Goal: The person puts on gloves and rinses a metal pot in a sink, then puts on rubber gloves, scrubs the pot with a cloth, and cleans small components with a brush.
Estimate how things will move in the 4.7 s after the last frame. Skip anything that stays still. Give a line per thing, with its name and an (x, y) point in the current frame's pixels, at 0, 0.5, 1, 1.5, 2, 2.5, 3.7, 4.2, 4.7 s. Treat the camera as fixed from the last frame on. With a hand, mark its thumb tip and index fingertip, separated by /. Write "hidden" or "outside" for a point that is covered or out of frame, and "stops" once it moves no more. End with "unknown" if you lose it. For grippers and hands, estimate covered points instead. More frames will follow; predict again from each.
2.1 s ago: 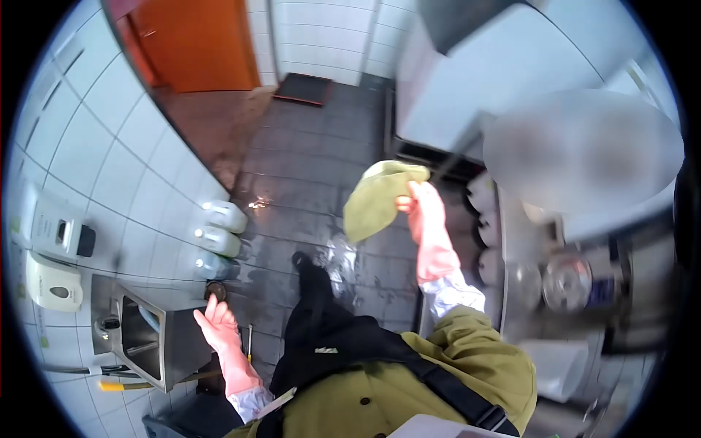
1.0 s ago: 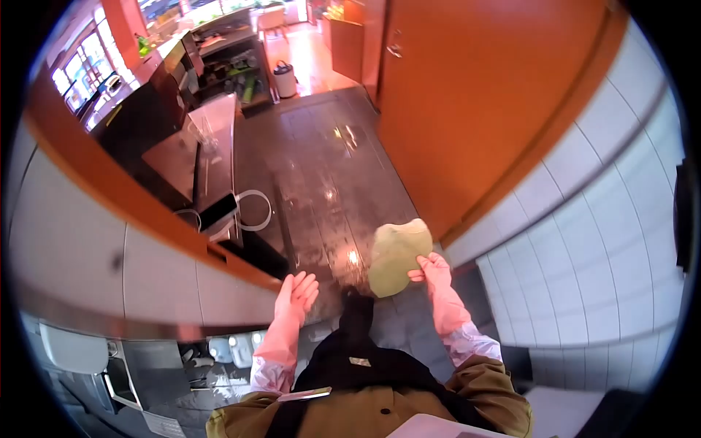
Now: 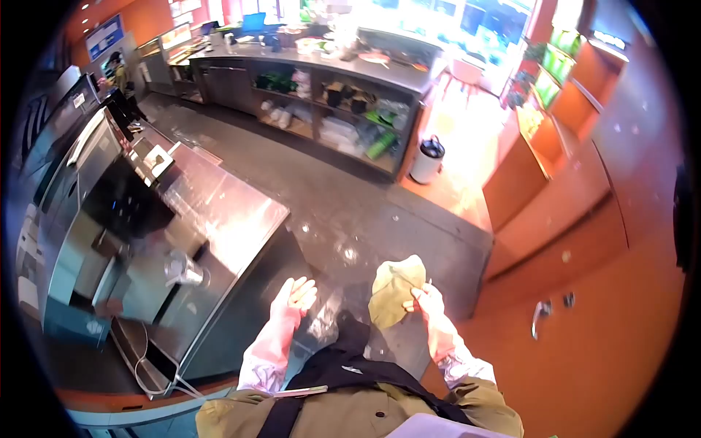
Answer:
olive green cloth: (394, 289) (430, 188) (288, 108) (258, 96) (152, 110) (123, 166) (134, 193) stops
steel pot with black handle: hidden hidden (137, 185) (137, 185) (137, 185) (137, 185) (134, 188) (139, 198) (148, 200)
left hand: (289, 279)/(305, 279) (321, 142)/(334, 145) (233, 140)/(238, 142) (200, 101)/(209, 101) (153, 129)/(154, 132) (130, 144)/(131, 149) (126, 165)/(126, 170) (126, 175)/(124, 181) (138, 169)/(132, 175)
right hand: (414, 290)/(414, 286) (439, 175)/(439, 176) (297, 99)/(296, 103) (258, 88)/(259, 88) (156, 105)/(155, 108) (130, 160)/(128, 161) (138, 187)/(135, 188) (138, 173)/(137, 173) (151, 171)/(151, 174)

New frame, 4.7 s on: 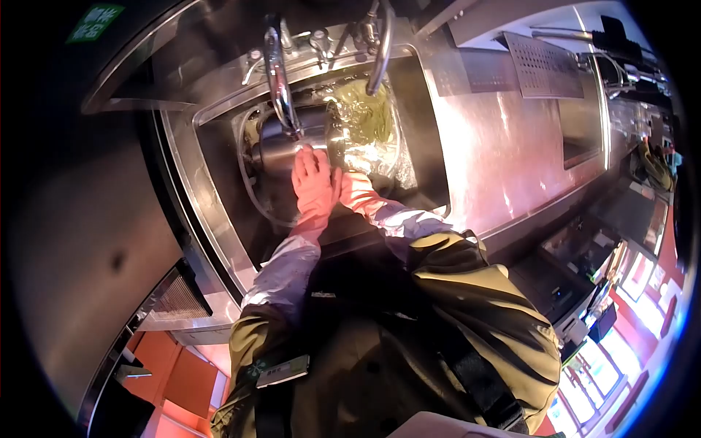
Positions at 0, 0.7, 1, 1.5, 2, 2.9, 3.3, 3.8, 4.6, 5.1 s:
steel pot with black handle: (298, 140) (293, 136) (295, 154) (295, 139) (288, 136) (311, 128) (319, 130) (315, 126) (326, 128) (314, 132)
left hand: (336, 170)/(319, 148) (304, 170)/(295, 154) (300, 157)/(295, 140) (324, 190)/(314, 175) (267, 183)/(260, 172) (300, 114)/(300, 87) (310, 112)/(300, 90) (321, 180)/(306, 161) (343, 163)/(335, 141) (320, 146)/(314, 128)
right hand: (335, 188)/(329, 185) (319, 125)/(320, 135) (313, 163)/(315, 164) (319, 107)/(321, 102) (317, 128)/(322, 135) (327, 159)/(331, 167) (333, 137)/(339, 145) (328, 147)/(329, 154) (357, 161)/(355, 161) (339, 178)/(341, 179)

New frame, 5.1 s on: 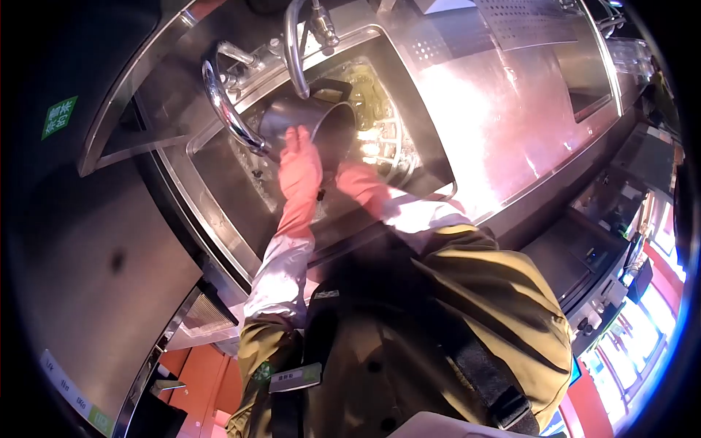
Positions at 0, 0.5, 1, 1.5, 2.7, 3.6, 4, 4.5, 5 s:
steel pot with black handle: (310, 131) (305, 146) (294, 168) (290, 143) (339, 172) (337, 162) (292, 148) (306, 134) (294, 139)
left hand: (310, 147)/(300, 131) (278, 179)/(287, 185) (260, 186)/(257, 184) (305, 204)/(304, 195) (332, 158)/(320, 156) (327, 150)/(314, 144) (320, 153)/(303, 144) (329, 167)/(320, 159) (283, 195)/(269, 187)
right hand: (340, 173)/(343, 173) (325, 122)/(315, 110) (320, 155)/(310, 136) (332, 138)/(336, 149) (380, 164)/(380, 160) (397, 158)/(390, 151) (373, 151)/(372, 149) (371, 136)/(364, 144) (328, 152)/(330, 156)

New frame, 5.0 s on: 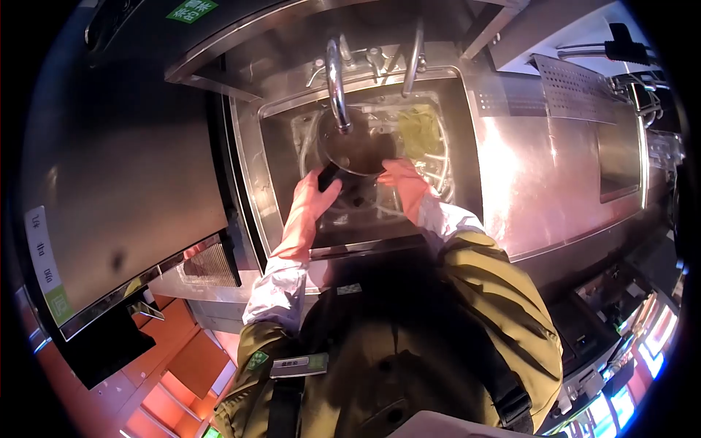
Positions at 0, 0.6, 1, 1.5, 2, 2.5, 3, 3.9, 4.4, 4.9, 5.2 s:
steel pot with black handle: (357, 140) (361, 158) (348, 152) (364, 143) (354, 146) (374, 131) (354, 138) (334, 147) (348, 159) (362, 166) (362, 166)
stainless steel drawer: hidden hidden hidden hidden hidden hidden hidden hidden hidden (487, 251) (503, 245)
left hand: (334, 182)/(322, 173) (348, 205)/(345, 195) (328, 192)/(329, 191) (352, 193)/(352, 186) (340, 188)/(334, 180) (355, 149)/(351, 153) (333, 181)/(331, 182) (356, 179)/(356, 183) (322, 191)/(315, 187) (424, 281)/(421, 263) (523, 298)/(518, 282)
right hand: (381, 164)/(380, 168) (397, 171)/(402, 179) (383, 171)/(384, 180) (400, 151)/(404, 159) (400, 159)/(393, 165) (400, 156)/(394, 159) (387, 150)/(386, 158) (414, 154)/(412, 159) (531, 287)/(528, 281) (518, 231)/(518, 228) (519, 229)/(519, 225)

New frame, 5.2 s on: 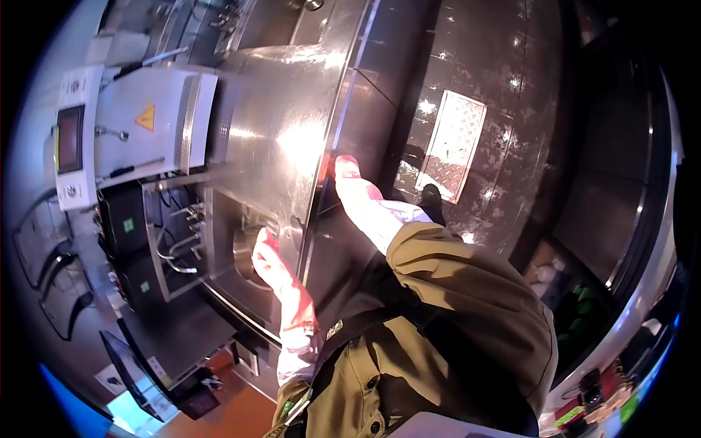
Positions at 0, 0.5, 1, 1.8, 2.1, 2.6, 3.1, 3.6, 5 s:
stainless steel drawer: (353, 175) (359, 168) (363, 188) (358, 153) (403, 160) (427, 165) (440, 169) (431, 167) hidden
black cleaning brush: hidden hidden hidden hidden hidden hidden (383, 124) (345, 162) (238, 242)
left hand: (262, 244)/(266, 235) (254, 296)/(251, 287) (303, 272)/(301, 256) (321, 295)/(325, 285) (336, 223)/(343, 217) (373, 152)/(375, 152) (391, 127)/(386, 128) (348, 178)/(346, 171) (252, 241)/(246, 231)
right hand: (343, 151)/(337, 150) (341, 143)/(334, 141) (371, 127)/(362, 127) (359, 146)/(357, 144) (422, 159)/(419, 155) (444, 169)/(441, 161) (449, 169)/(447, 166) (452, 172)/(454, 175) (238, 249)/(246, 249)

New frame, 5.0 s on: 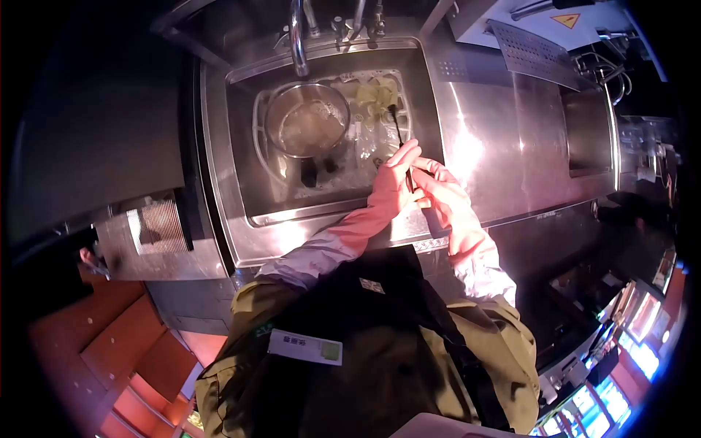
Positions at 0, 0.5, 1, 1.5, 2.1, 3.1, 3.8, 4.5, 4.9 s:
steel pot with black handle: (308, 123) (308, 123) (313, 121) (307, 109) (316, 108) stops
black cleaning brush: (401, 146) (380, 138) (374, 130) (398, 103) (394, 113) (422, 123) (402, 135) (368, 128) (379, 108)
small metal fitting: hidden hidden hidden hidden hidden (359, 135) (354, 137) (364, 141) (372, 155)
left hand: (417, 170)/(419, 151) (385, 151)/(386, 135) (349, 155)/(361, 139) (333, 161)/(343, 145) (346, 141)/(347, 135) (360, 152)/(361, 150) (366, 139)/(364, 123) (375, 141)/(378, 139) (377, 149)/(382, 150)
right hand: (419, 169)/(412, 172) (385, 149)/(382, 161) (381, 136)/(382, 146) (412, 114)/(432, 122) (396, 117)/(399, 125) (430, 157)/(430, 139) (419, 164)/(411, 162) (388, 156)/(387, 143) (378, 132)/(378, 139)

